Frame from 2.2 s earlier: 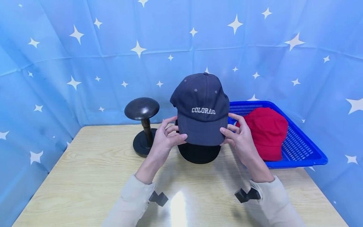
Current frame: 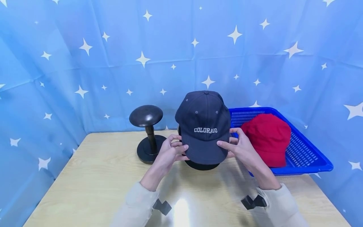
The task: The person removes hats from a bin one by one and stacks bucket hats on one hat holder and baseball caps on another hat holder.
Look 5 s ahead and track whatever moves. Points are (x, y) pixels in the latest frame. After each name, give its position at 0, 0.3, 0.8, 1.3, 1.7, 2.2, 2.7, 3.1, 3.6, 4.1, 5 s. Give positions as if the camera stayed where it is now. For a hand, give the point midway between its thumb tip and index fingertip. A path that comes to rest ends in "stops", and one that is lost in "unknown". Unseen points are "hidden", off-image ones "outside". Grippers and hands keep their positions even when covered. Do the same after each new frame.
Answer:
navy Colorado baseball cap: (204, 126) (203, 126) (203, 126) (203, 129) (203, 134) stops
left hand: (190, 141) (190, 141) (190, 141) (191, 146) (191, 154) (190, 154) (190, 155) (190, 155) (196, 168) (206, 172) (218, 167)
right hand: (228, 134) (227, 134) (226, 135) (225, 138) (224, 148) (223, 151) (224, 152) (224, 152) (229, 142) (253, 129) (289, 144)

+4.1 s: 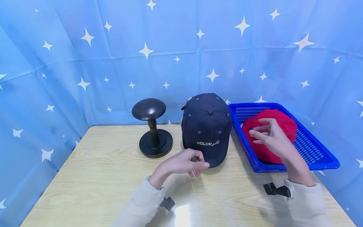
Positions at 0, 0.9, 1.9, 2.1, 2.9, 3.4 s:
left hand: (209, 167) (222, 163) (255, 150) (257, 146) (255, 141) (258, 141)
right hand: (259, 125) (294, 141) (296, 130) (291, 126) (302, 117) (298, 119)

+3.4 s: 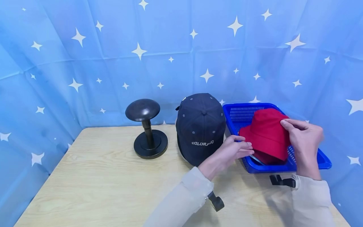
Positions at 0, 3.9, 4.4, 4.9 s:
red bucket hat: (265, 134) (278, 137) (285, 127) (262, 105)
left hand: (252, 141) (254, 144) (256, 133) (226, 114)

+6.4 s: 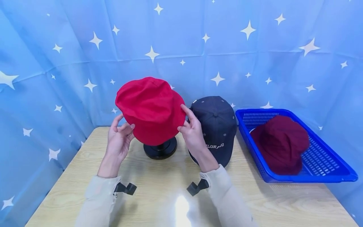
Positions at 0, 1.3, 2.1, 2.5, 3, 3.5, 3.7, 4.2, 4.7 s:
red bucket hat: (151, 110) (155, 123) (156, 125) stops
left hand: (133, 118) (137, 130) (138, 134) (135, 133) (132, 130) (131, 120) (140, 118) (194, 138) (250, 158)
right hand: (184, 114) (177, 131) (177, 135) (177, 134) (175, 128) (176, 122) (191, 120) (260, 114) (302, 124)

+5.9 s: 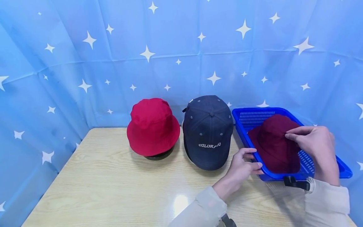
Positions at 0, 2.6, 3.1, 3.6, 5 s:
maroon bucket hat: (276, 143) hidden hidden (287, 139) (289, 147)
left hand: (264, 158) (263, 158) (262, 157) (259, 155) (256, 154)

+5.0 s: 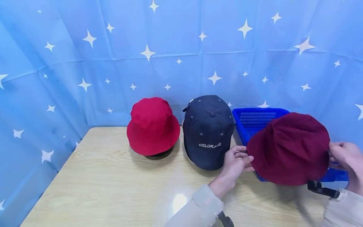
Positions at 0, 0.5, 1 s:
maroon bucket hat: (290, 148) (297, 139) (292, 123)
left hand: (257, 154) (259, 148) (255, 138)

